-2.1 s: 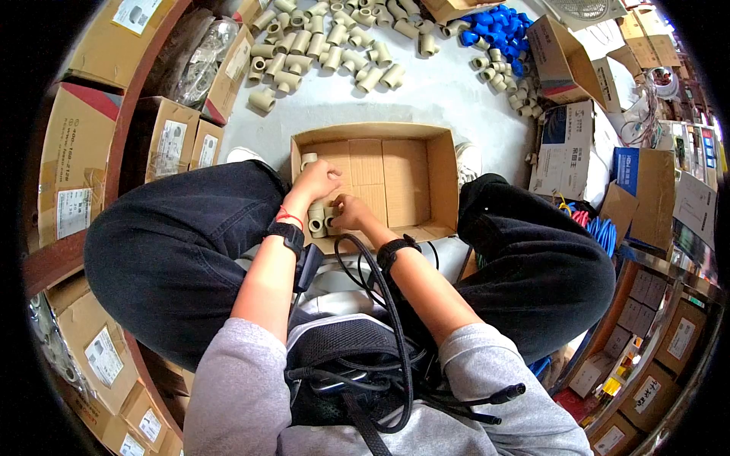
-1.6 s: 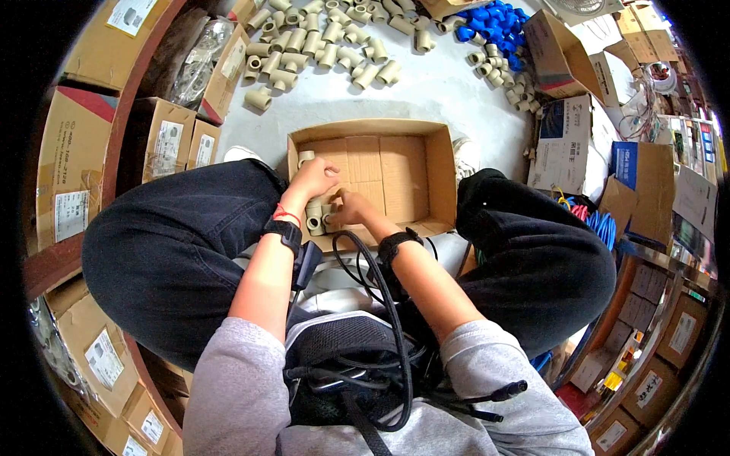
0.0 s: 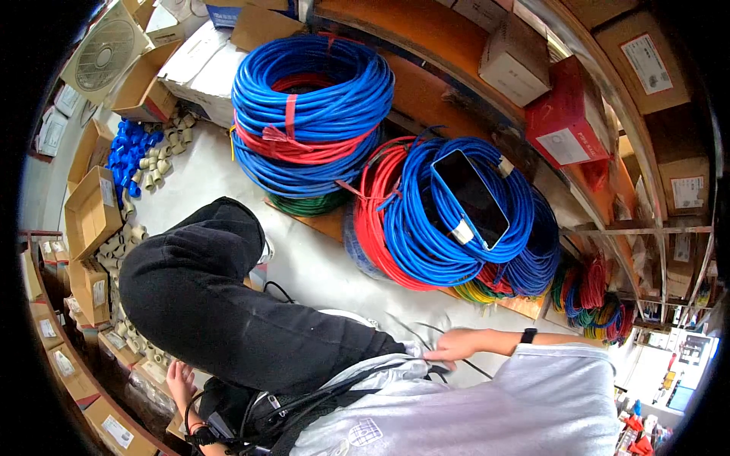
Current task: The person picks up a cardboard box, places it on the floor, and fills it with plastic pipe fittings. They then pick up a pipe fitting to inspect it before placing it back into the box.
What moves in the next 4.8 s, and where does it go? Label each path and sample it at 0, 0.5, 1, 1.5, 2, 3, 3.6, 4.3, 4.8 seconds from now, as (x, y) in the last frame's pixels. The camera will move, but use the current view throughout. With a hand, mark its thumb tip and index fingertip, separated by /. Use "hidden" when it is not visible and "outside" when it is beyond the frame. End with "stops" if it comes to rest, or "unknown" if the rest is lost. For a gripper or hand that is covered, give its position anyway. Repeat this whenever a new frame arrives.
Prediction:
beige plastic tee fitting: (166, 346) (166, 346) (166, 346) (166, 346) (166, 346) (153, 340) (139, 347) (159, 353) (195, 339)
left hand: (176, 362)/(177, 358) (152, 359)/(154, 349) (123, 398)/(104, 384) (114, 381)/(111, 372) (160, 364)/(162, 360) (137, 349)/(142, 342) (134, 371)/(126, 362) (157, 366)/(160, 356) (180, 354)/(182, 350)
right hand: (430, 361)/(450, 367) (433, 313)/(443, 318) (465, 220)/(493, 175) unknown

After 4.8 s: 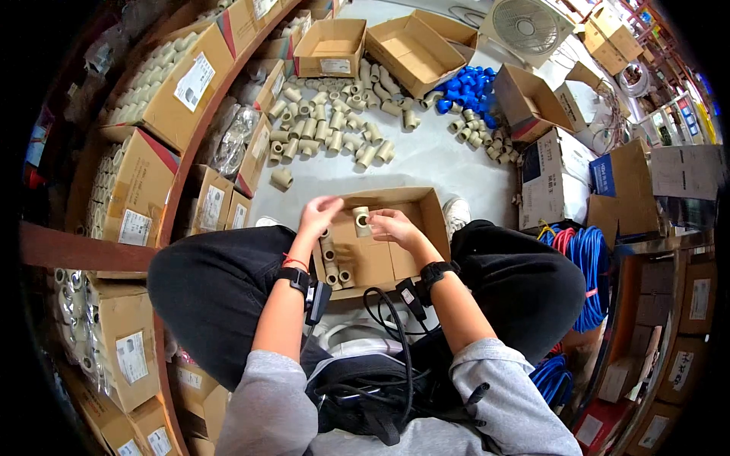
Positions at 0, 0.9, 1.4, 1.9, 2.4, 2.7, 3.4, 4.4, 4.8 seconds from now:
beige plastic tee fitting: (281, 179) (281, 179) (281, 179) (281, 179) (283, 178) (291, 171) (386, 45) (400, 120) (380, 138)
beige plastic tee fitting: (362, 221) (341, 250) (341, 253) (348, 253) stops
left hand: (341, 204)/(335, 200) (307, 211)/(305, 214) (308, 210)/(306, 213) (295, 180)/(290, 181) (292, 182)/(274, 169) (303, 169)/(288, 167) (388, 53)/(380, 31) (352, 99)/(356, 87) (348, 103)/(370, 114)
right hand: (370, 219)/(368, 218) (344, 252)/(344, 237) (343, 255)/(344, 239) (354, 171)/(360, 183) (363, 176)/(366, 178) (362, 176)/(365, 177) (415, 71)/(415, 30) (418, 151)/(427, 94) (407, 162)/(408, 94)

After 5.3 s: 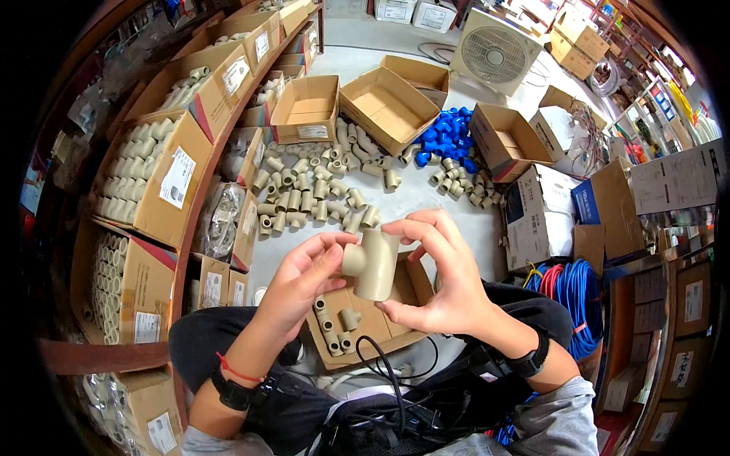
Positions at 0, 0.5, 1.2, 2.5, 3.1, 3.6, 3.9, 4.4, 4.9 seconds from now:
beige plastic tee fitting: (372, 263) (364, 294) (368, 270) (401, 261) (409, 257) (381, 256) (378, 256) (366, 253) (367, 256)
left hand: (339, 243)/(355, 241) (342, 313)/(387, 279) (366, 320)/(372, 250) (403, 293)/(388, 238) (393, 289)/(377, 217) (358, 285)/(358, 220) (351, 284)/(354, 218) (340, 265)/(344, 224) (347, 261)/(343, 229)
right hand: (395, 298)/(394, 232) (398, 322)/(393, 260) (390, 311)/(387, 277) (429, 291)/(436, 249) (435, 271)/(438, 237) (413, 271)/(417, 235) (409, 273)/(412, 236) (394, 268)/(397, 237) (403, 273)/(398, 246)

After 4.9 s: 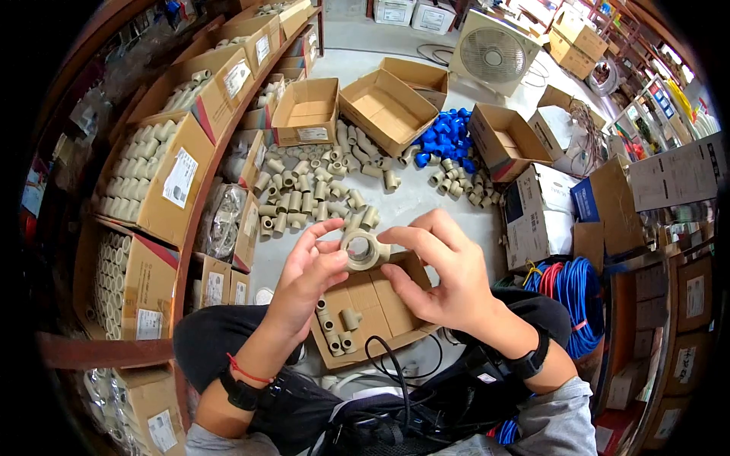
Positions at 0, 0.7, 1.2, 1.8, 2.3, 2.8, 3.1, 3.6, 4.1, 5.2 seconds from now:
beige plastic tee fitting: (364, 250) (351, 242) (359, 252) (392, 232) (382, 250) (382, 257) (383, 256) (382, 255) (381, 254) (389, 224)
left hand: (344, 254)/(341, 225) (351, 261)/(330, 219) (365, 272)/(341, 228) (335, 242)/(355, 246) (353, 252)/(370, 264) (351, 251)/(359, 267) (349, 250)/(354, 268) (347, 248)/(361, 265) (346, 248)/(357, 262) (356, 269)/(363, 271)
right hand: (398, 265)/(393, 239) (391, 285)/(382, 262) (391, 289)/(388, 274) (415, 226)/(406, 244) (406, 239)/(397, 256) (410, 237)/(404, 280) (411, 235)/(404, 280) (414, 234)/(402, 276) (414, 237)/(398, 268) (389, 268)/(402, 243)

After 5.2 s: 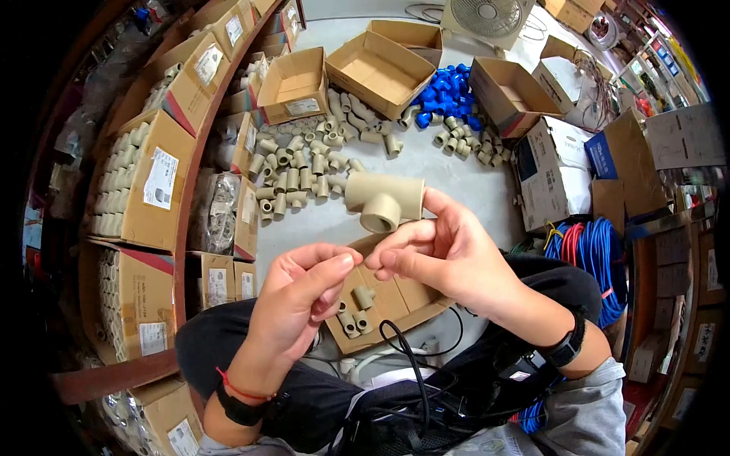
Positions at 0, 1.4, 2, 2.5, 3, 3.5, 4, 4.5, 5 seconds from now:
beige plastic tee fitting: (384, 198) (404, 189) (405, 187) (401, 189) (399, 196) (369, 220) (353, 229) stops
left hand: (347, 261)/(358, 261) (375, 274)/(379, 258) (342, 255)/(352, 246) (336, 260)/(349, 250) (296, 240)/(314, 226) (340, 247)/(332, 200) (333, 247)/(335, 213) unknown
right hand: (389, 256)/(404, 220) (395, 258)/(402, 199) (393, 250)/(402, 203) (391, 249)/(402, 208) (389, 265)/(393, 203) (396, 274)/(377, 227) (431, 240)/(396, 209) (479, 254)/(480, 251) (484, 252)/(484, 253)

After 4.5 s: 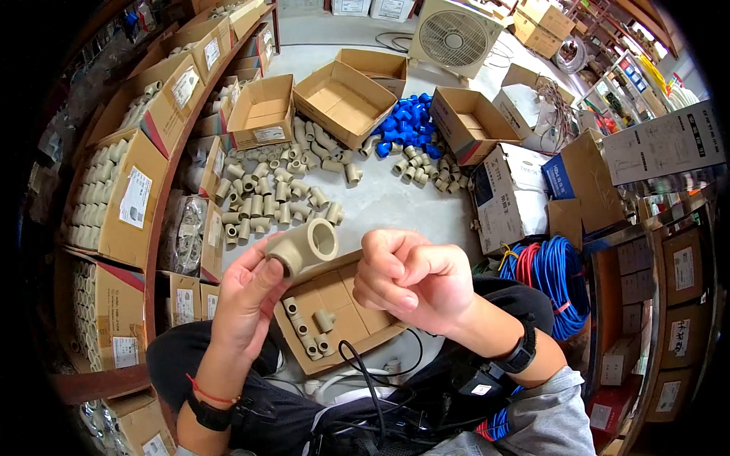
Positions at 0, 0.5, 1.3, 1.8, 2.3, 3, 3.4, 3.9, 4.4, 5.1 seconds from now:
beige plastic tee fitting: (301, 252) (302, 250) (291, 254) (315, 302) hidden hidden hidden hidden hidden hidden
right hand: (403, 273)/(405, 271) (406, 271)/(407, 273) (314, 280)/(302, 251) (322, 305)/(316, 292) (321, 298)/(318, 288) (323, 296)/(325, 291) (322, 299)/(323, 294) (306, 311)/(309, 309) (313, 329)/(315, 318) (300, 317)/(301, 294)

